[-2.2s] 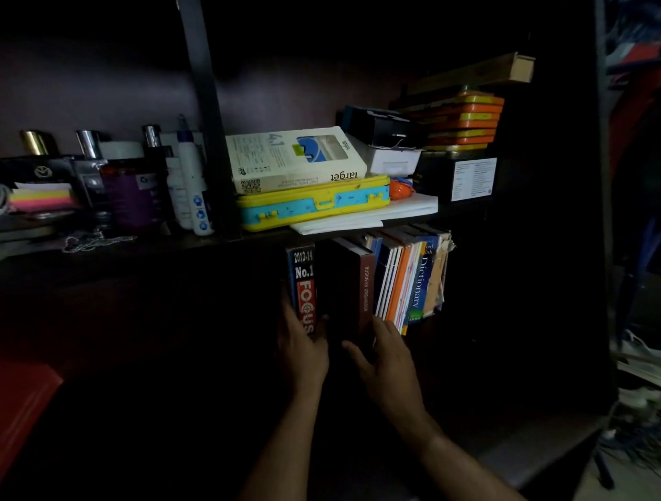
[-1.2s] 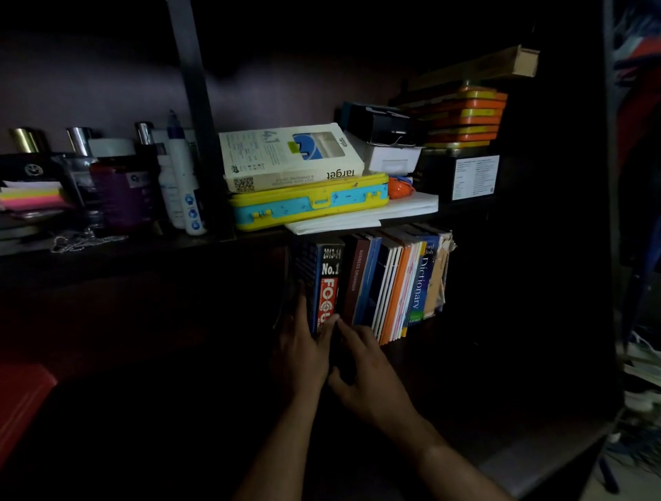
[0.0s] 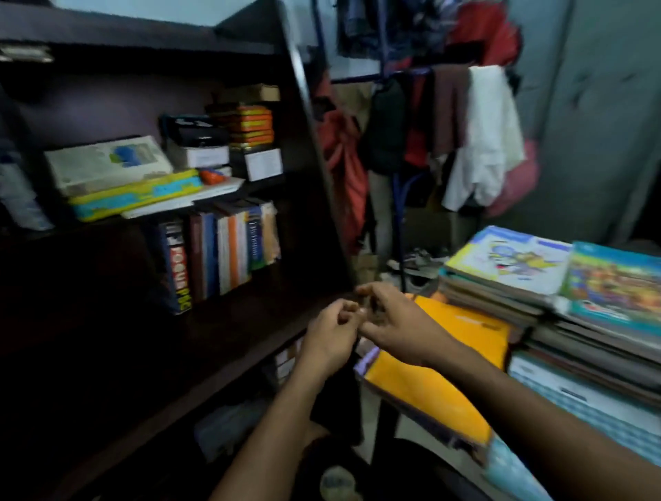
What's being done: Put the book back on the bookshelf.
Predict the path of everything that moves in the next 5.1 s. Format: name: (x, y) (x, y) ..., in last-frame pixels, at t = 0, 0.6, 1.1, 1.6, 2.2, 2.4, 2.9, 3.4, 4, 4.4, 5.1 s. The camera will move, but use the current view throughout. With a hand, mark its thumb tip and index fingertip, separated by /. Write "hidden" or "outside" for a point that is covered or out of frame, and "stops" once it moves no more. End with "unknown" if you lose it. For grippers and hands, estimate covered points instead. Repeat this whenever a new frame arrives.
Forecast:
teal checkered notebook: (573, 424) (609, 474) (612, 471) (602, 441) (449, 344) (419, 328) (326, 320) (154, 389) (147, 391) outside outside
plain orange notebook: hidden hidden hidden outside (413, 424) (394, 407) (339, 394) (224, 433) (204, 436) (129, 392) (129, 392)
left hand: (365, 310)/(363, 311) (570, 427)/(535, 393) (593, 457)/(530, 371) (556, 377)/(537, 356) (412, 309)/(404, 277) (382, 296)/(373, 282) (304, 306)/(287, 281) (145, 393)/(90, 374) (150, 405)/(128, 408) outside outside
right hand: (358, 321)/(355, 292) (580, 427)/(569, 396) (597, 432)/(594, 407) (585, 399)/(580, 384) (474, 329)/(482, 317) (449, 310)/(458, 292) (356, 301)/(365, 268) (170, 405)/(196, 361) (157, 417)/(175, 366) outside/(16, 426) outside

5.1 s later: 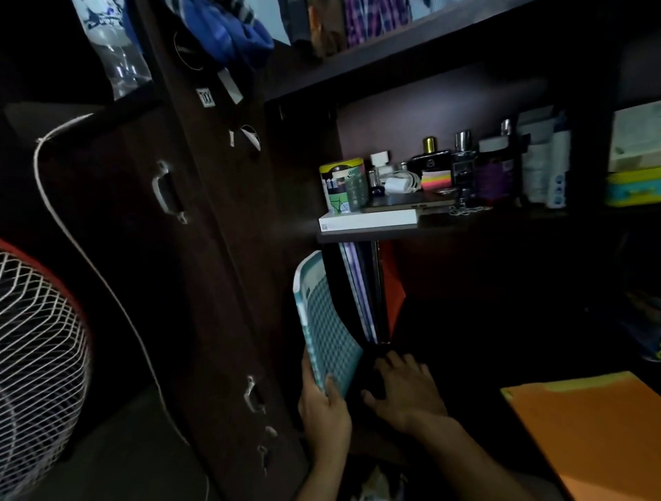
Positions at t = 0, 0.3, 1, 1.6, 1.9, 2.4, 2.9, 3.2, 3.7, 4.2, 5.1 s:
teal checkered notebook: (326, 325) (329, 319) (333, 310) (340, 294) (343, 289) (346, 290) (346, 288) (344, 287) (340, 261) (344, 265) (357, 290)
red and green notebook: (391, 287) (391, 287) (391, 287) (392, 279) (391, 277) (389, 276) (391, 276) (393, 275) (399, 274) (397, 274) (468, 331)
left hand: (328, 373)/(305, 349) (332, 356)/(320, 336) (340, 351)/(335, 334) (355, 298)/(364, 300) (346, 280)/(367, 287) (351, 283)/(372, 292) (342, 278)/(375, 282) (340, 274)/(374, 277) (349, 270)/(336, 256) (396, 282)/(351, 270) (400, 338)/(371, 317)
right hand: (361, 387)/(373, 357) (362, 363)/(372, 335) (378, 345)/(380, 329) (375, 350)/(383, 300) (372, 350)/(382, 297) (375, 350)/(379, 301) (371, 345)/(380, 300) (371, 344)/(388, 292) (374, 339)/(385, 290) (380, 342)/(385, 292) (411, 378)/(401, 338)

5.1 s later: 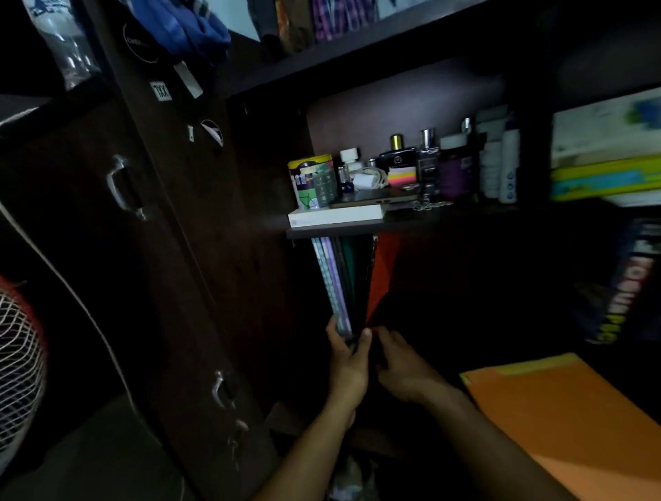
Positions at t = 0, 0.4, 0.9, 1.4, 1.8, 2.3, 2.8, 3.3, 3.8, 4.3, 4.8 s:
plain orange notebook: (568, 424) (619, 460) (577, 460) (505, 348) (540, 340) (541, 326) (564, 324) (414, 282) (385, 286) (372, 272) (372, 273)
red and green notebook: (382, 277) (382, 277) (382, 277) (382, 277) (382, 277) (429, 313) (424, 273) (377, 272) (358, 267) hidden hidden
left hand: (367, 329)/(339, 310) (533, 442)/(509, 385) (507, 446)/(509, 401) (496, 400)/(487, 402) (452, 419)/(489, 392) (414, 338)/(412, 329) (399, 306)/(391, 286) (387, 317)/(359, 293) (368, 309)/(348, 287) (366, 311)/(364, 291) (373, 309)/(368, 300)
right hand: (377, 367)/(369, 329) (516, 489)/(533, 421) outside/(529, 444) (501, 443)/(568, 370) (526, 385)/(521, 364) (514, 374)/(513, 375) (534, 367)/(540, 346) (410, 324)/(414, 294) (376, 336)/(383, 294) (367, 319)/(369, 296) (370, 320)/(373, 290)

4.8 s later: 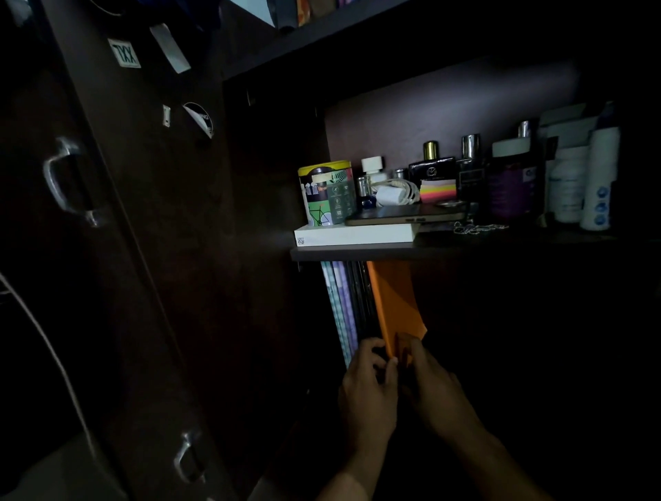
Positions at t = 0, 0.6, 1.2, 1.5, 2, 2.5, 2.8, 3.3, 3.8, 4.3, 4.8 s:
plain orange notebook: (397, 310) (398, 312) (395, 312) (396, 312) (401, 327) stops
left hand: (395, 357)/(390, 345) (364, 342)/(324, 321) (367, 361)/(358, 333) (385, 366)/(374, 339) (547, 384)/(473, 338) unknown
right hand: (391, 371)/(396, 332) (398, 383)/(401, 326) (390, 375)/(400, 324) (389, 382)/(403, 325) outside/(564, 373) unknown

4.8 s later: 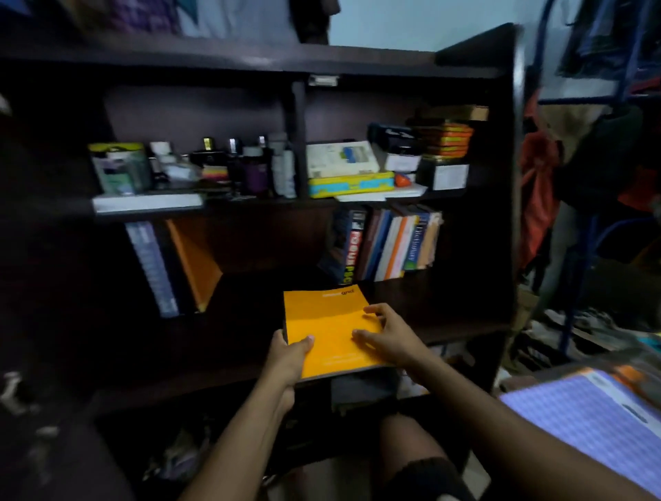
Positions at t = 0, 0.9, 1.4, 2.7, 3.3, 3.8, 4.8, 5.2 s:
plain orange notebook: (194, 264) (194, 264) (194, 264) (209, 252) (215, 249) (217, 248) (205, 252) (202, 250)
yellow Papergrid notebook: (333, 331) (274, 325) (169, 296) (161, 299) (178, 283) (179, 286) (175, 261) (172, 259)
orange notebook with sticker: (424, 331) (332, 316) (294, 325) stops
left hand: (312, 334)/(298, 331) (269, 340)/(234, 326) (176, 323)/(157, 314) (178, 311)/(130, 320) (180, 304)/(170, 304) (184, 311)/(181, 316) (196, 289)/(193, 307) (187, 294)/(184, 282)
right hand: (352, 332)/(363, 313) (294, 333)/(291, 315) (233, 318)/(236, 282) (213, 283)/(223, 277) (220, 277)/(225, 285) (225, 276)/(229, 285) (205, 296)/(208, 295) (202, 299)/(201, 270)

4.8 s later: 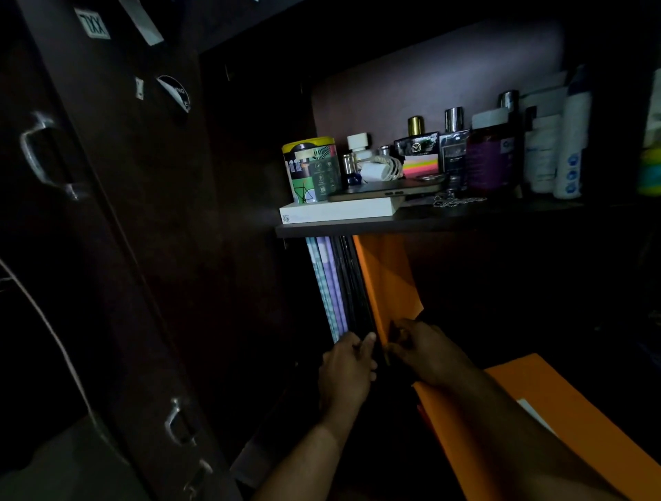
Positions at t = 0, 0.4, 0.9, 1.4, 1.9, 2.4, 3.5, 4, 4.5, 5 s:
plain orange notebook: (388, 286) (384, 283) (379, 286) (371, 285) (358, 304) (350, 300) (142, 355) stops
orange notebook with sticker: (537, 426) (537, 426) (537, 426) (537, 426) (537, 426) (537, 426) (458, 302) (392, 330) (416, 319) (384, 296)
left hand: (374, 332)/(368, 357) (363, 336)/(361, 319) (358, 340)/(354, 331) (357, 328)/(314, 300) (361, 324)/(323, 300) (354, 320)/(322, 303) (418, 405)/(408, 360) (379, 371)/(373, 346) (390, 374)/(396, 348) (394, 372)/(384, 352)
right hand: (385, 343)/(391, 343) (381, 347)/(385, 303) (381, 340)/(385, 296) (373, 335)/(380, 274) (345, 277)/(369, 274) (335, 261)/(367, 264) (463, 401)/(458, 362) (363, 439)/(374, 377) (395, 429)/(398, 371) (373, 374)/(383, 337)

